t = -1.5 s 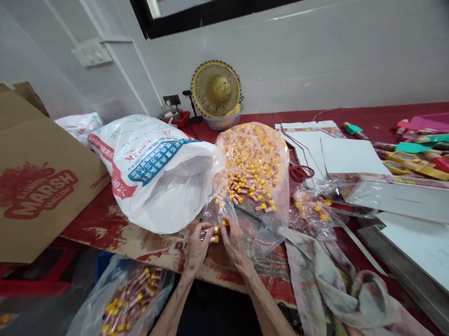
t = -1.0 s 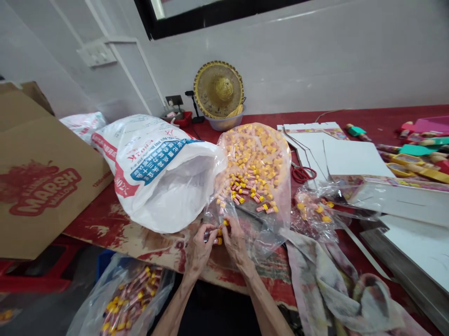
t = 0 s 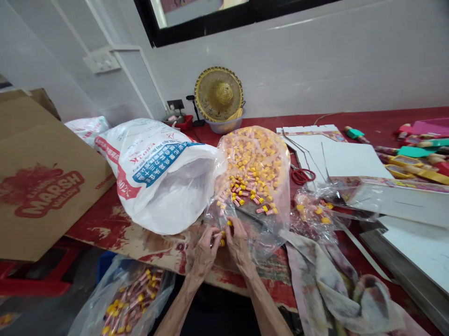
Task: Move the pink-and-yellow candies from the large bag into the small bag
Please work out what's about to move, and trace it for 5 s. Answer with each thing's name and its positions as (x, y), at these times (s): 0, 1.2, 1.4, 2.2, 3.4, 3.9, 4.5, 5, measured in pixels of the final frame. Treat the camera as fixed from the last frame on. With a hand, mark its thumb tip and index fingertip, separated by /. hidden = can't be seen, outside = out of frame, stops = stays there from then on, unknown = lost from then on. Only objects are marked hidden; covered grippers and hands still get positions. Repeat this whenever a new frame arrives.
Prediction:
handful of pink-and-yellow candies: (220, 240) (220, 242) (220, 243) (212, 232) (220, 236) (217, 228) (214, 231) (218, 232)
left hand: (218, 233)/(220, 234) (219, 235)/(221, 235) (220, 236)/(221, 236) (212, 227)/(212, 227) (218, 226)/(216, 228) (217, 227)/(217, 221) (213, 225)/(215, 224) (217, 227)/(219, 226)

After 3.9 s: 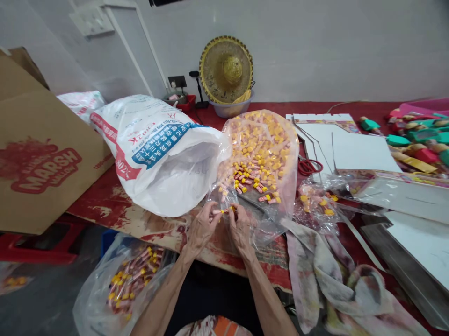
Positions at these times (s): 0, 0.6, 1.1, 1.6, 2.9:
left hand: (218, 212)/(219, 207) (215, 211)/(217, 210) (219, 213)/(220, 212) (221, 215)/(222, 214) (221, 217)/(223, 215)

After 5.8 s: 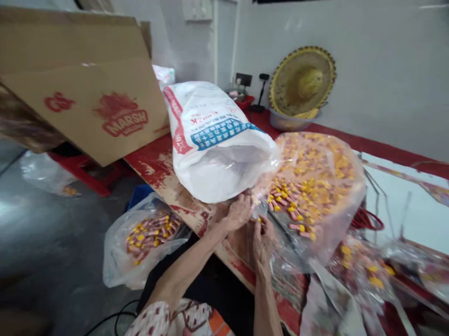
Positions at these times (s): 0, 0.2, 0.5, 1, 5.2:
left hand: (252, 205)/(250, 201) (247, 206)/(251, 199) (245, 214)/(250, 213) (243, 221)/(246, 222) unknown

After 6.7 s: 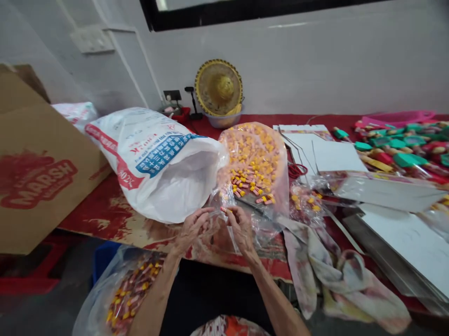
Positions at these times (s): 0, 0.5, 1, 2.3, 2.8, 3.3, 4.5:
small bunch of pink-and-yellow candies: (224, 213) (234, 227) (230, 226) hidden (207, 228) hidden (222, 227)
small clear plastic bag: (213, 222) (229, 228) (224, 230) (200, 218) (208, 220) (225, 225) (219, 227)
left hand: (208, 213)/(213, 211) (228, 223)/(228, 223) (228, 217)/(224, 222) (193, 217)/(197, 205) (208, 212)/(208, 209) (225, 222)/(225, 221) (222, 216)/(219, 216)
right hand: (226, 208)/(224, 212) (241, 225)/(234, 214) (248, 202)/(242, 197) unknown

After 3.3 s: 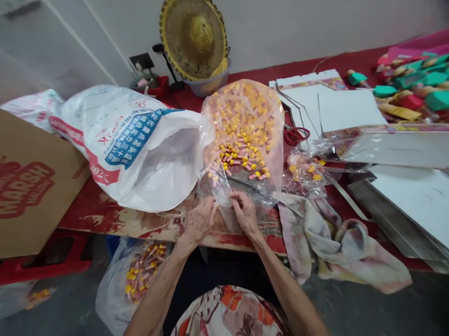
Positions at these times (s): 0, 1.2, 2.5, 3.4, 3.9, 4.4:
small bunch of pink-and-yellow candies: hidden (256, 173) (227, 195) (227, 196) (224, 194) (228, 190)
small clear plastic bag: (216, 207) (208, 211) (193, 216) (200, 219) (143, 239) hidden
left hand: (215, 204)/(215, 203) (210, 199)/(208, 199) (184, 222)/(186, 221) (207, 217)/(206, 212) (144, 232)/(149, 228) unknown
right hand: (233, 199)/(229, 197) (258, 178)/(250, 170) (220, 194)/(224, 192) (218, 197)/(226, 192) (219, 196)/(223, 193) (225, 192)/(225, 188)

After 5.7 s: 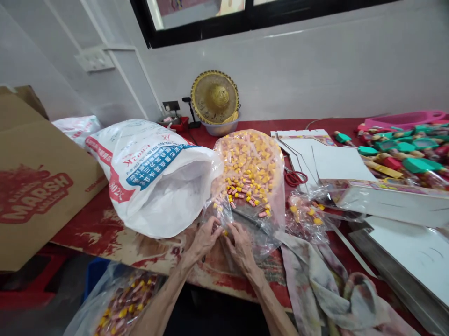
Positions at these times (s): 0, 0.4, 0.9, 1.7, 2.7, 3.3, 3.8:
left hand: (222, 227)/(221, 227) (225, 230)/(227, 230) (221, 234)/(223, 231) (213, 236)/(216, 239) (220, 231)/(217, 235) (220, 238)/(221, 238) unknown
right hand: (227, 232)/(222, 224) (259, 217)/(254, 209) (253, 201)/(249, 200) (226, 222)/(220, 218) (235, 212)/(231, 211) (233, 213)/(229, 213) (226, 217)/(226, 212)

